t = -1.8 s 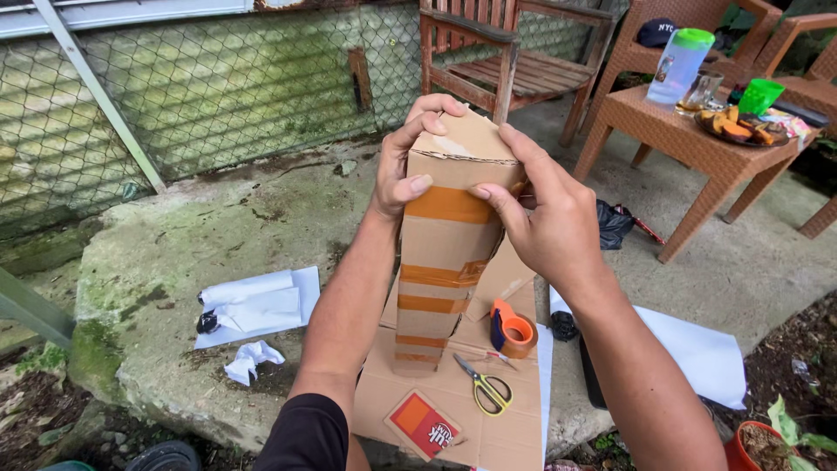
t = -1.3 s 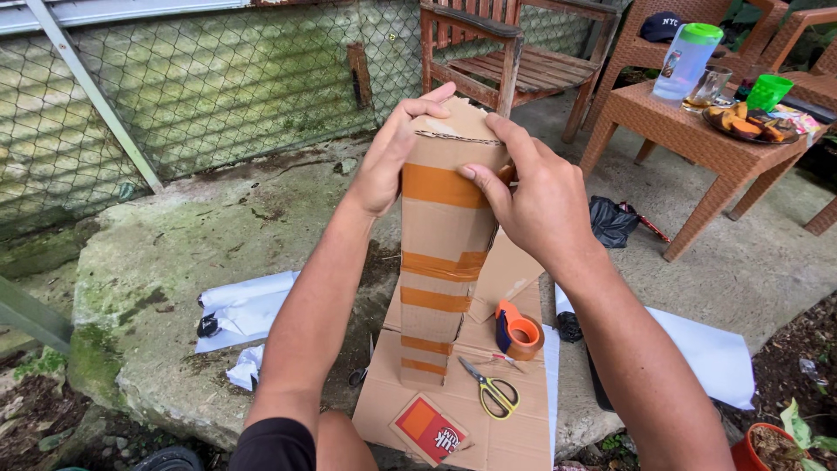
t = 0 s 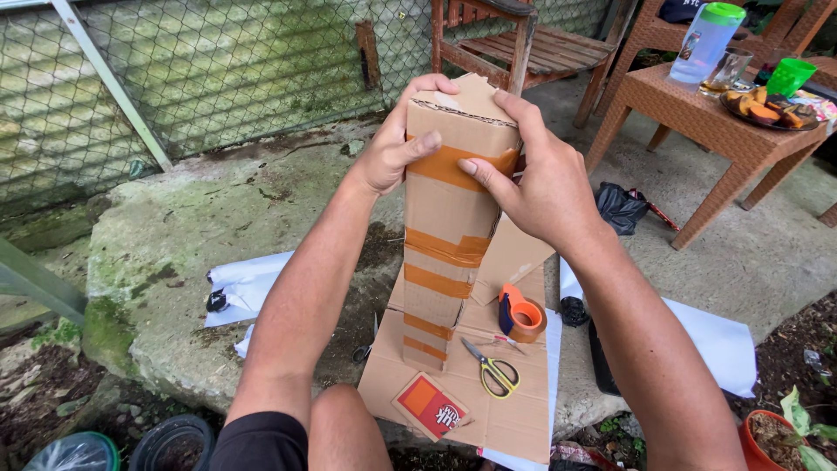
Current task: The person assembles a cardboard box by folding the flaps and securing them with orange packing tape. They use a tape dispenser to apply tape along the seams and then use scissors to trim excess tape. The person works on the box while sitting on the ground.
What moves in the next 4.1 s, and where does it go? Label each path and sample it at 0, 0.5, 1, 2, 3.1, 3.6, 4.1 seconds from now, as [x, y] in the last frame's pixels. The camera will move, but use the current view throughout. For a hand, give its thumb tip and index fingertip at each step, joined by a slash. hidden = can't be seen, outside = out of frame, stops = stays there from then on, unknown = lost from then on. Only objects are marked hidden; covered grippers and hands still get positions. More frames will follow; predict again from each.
long triangular cardboard box with orange tape: [450, 216] [449, 257] [494, 384] outside outside outside outside
orange and blue packing tape dispenser: [521, 314] [521, 314] [521, 314] [521, 314] [521, 314] [521, 314] [536, 300]
right hand: [466, 166]/[503, 96] [506, 190]/[533, 168] [554, 382]/[599, 318] outside outside outside [508, 335]/[517, 317]

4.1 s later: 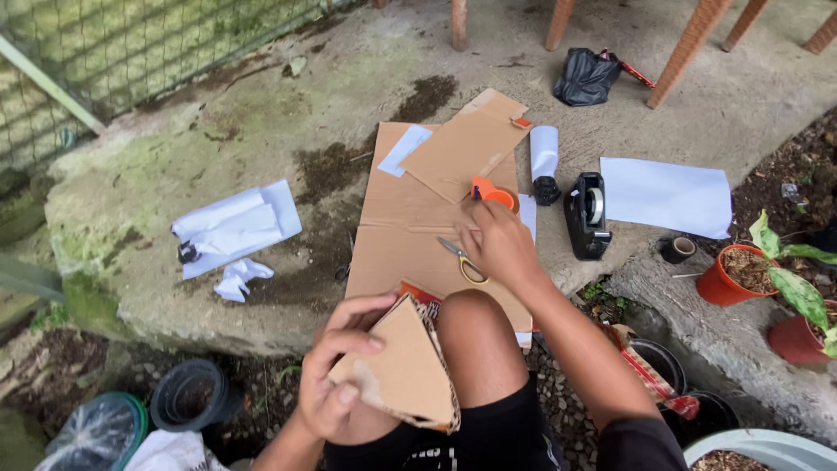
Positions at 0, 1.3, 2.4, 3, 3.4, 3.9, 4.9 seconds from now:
long triangular cardboard box with orange tape: [399, 366] [408, 341] [415, 328] [408, 361] [415, 364] [410, 378] [425, 372]
orange and blue packing tape dispenser: [493, 198] [530, 184] [567, 293] [568, 295] [581, 309] [580, 322] [538, 304]
left hand: [353, 386]/[380, 347] [348, 382]/[397, 321] [409, 381]/[393, 314] [433, 409]/[376, 357] [451, 411]/[385, 361] [434, 470]/[384, 372] [460, 450]/[401, 371]
right hand: [467, 235]/[474, 216] [565, 193]/[548, 186] [581, 315]/[566, 301] [578, 314]/[565, 301] [600, 332]/[581, 319] [572, 367]/[569, 339] [491, 358]/[513, 320]

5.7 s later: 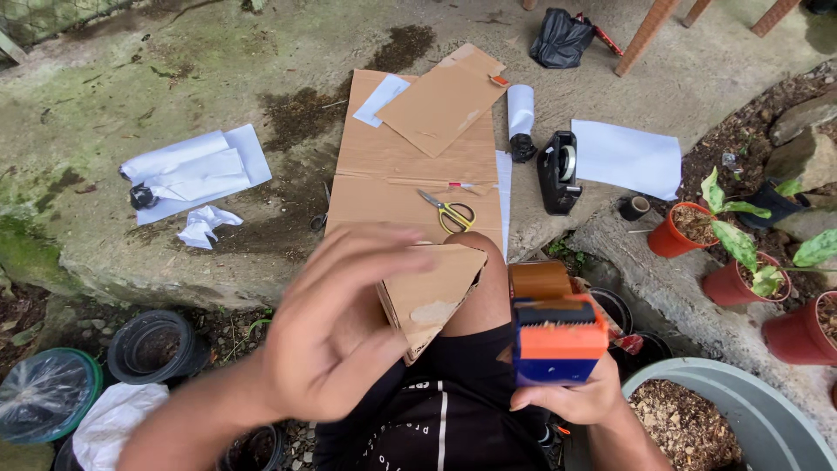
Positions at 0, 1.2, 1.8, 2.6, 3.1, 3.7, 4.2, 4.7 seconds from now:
long triangular cardboard box with orange tape: [432, 296] [432, 296] [432, 296] [432, 296] [422, 283] [432, 267] [424, 308] [423, 312]
orange and blue packing tape dispenser: [555, 330] [563, 398] [518, 371] [488, 395] [483, 374] [482, 356] [486, 367] [499, 386]
left hand: [404, 342]/[408, 267] [477, 184]/[461, 184] [403, 179]/[397, 180] [406, 264]/[405, 245] [424, 390]/[447, 272] [428, 338]/[444, 266] [491, 280]/[476, 269] [479, 280]/[459, 279]
right hand: [513, 403]/[527, 352] [543, 451]/[522, 367] [514, 437]/[484, 371] [498, 432]/[472, 373] [498, 433]/[474, 369] [484, 415]/[487, 345] [491, 425]/[499, 356] [507, 439]/[522, 354]

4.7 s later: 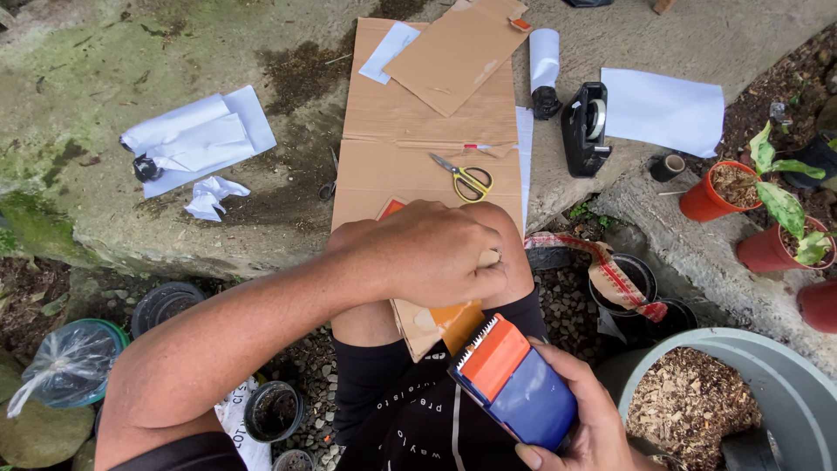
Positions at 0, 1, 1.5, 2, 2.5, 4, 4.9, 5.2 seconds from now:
long triangular cardboard box with orange tape: [432, 311] [453, 278] [448, 276] [455, 273] [445, 284] [435, 312] stops
orange and blue packing tape dispenser: [514, 383] [510, 365] [496, 364] [535, 397] [566, 351] [578, 351] stops
left hand: [493, 276]/[471, 272] [471, 316]/[459, 212] [439, 317]/[419, 247] [444, 313]/[423, 253] [424, 327]/[422, 238] [527, 268]/[511, 263] [480, 220]/[473, 215] [482, 225]/[473, 215]
right hand: [522, 441]/[539, 349] [524, 402]/[513, 317] [505, 415]/[503, 317] [501, 393]/[476, 342] [573, 380]/[562, 299] [555, 393]/[627, 315] [563, 400]/[622, 317] [566, 405]/[615, 316]

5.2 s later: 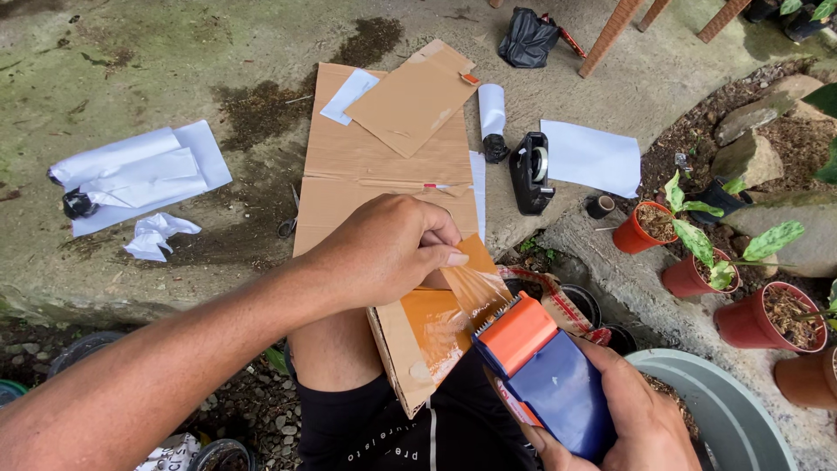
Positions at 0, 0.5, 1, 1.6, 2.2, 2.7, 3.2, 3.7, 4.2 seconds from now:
long triangular cardboard box with orange tape: [426, 338] [426, 338] [426, 338] [426, 338] [446, 349] [458, 333] [469, 339] [439, 334] [437, 328]
orange and blue packing tape dispenser: [547, 374] [547, 378] [553, 389] [537, 387] [539, 375] [548, 373] [565, 397] [617, 413] [625, 401]
left hand: [458, 259]/[447, 249] [454, 258]/[448, 251] [445, 242]/[448, 221] [443, 291]/[444, 228] [467, 403]/[491, 285] [430, 370]/[487, 271] [465, 375]/[488, 271] [492, 312]/[477, 237] [483, 310]/[466, 237]
right hand: [539, 427]/[575, 338] [532, 427]/[575, 340] [543, 439]/[588, 353] [522, 432]/[569, 351] [524, 428]/[569, 335] [524, 436]/[534, 340] [538, 437]/[534, 346] [542, 390]/[512, 323] [543, 374]/[512, 332]

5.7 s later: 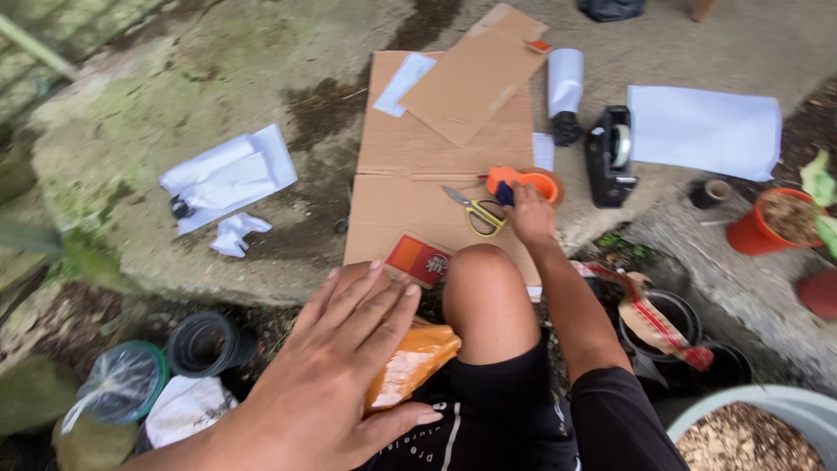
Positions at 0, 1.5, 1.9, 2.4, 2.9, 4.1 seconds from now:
long triangular cardboard box with orange tape: [405, 364] [391, 380] [381, 392] [425, 369] [420, 376] [403, 363]
left hand: [426, 414]/[406, 290] [370, 346]/[419, 328] [376, 334]/[411, 299] [431, 391]/[428, 286] [434, 413]/[438, 279] [400, 416]/[366, 331]
right hand: [504, 207]/[515, 179] [400, 433]/[413, 390] [416, 395]/[415, 329] [455, 355]/[433, 321] [461, 382]/[447, 320] [394, 438]/[416, 370]

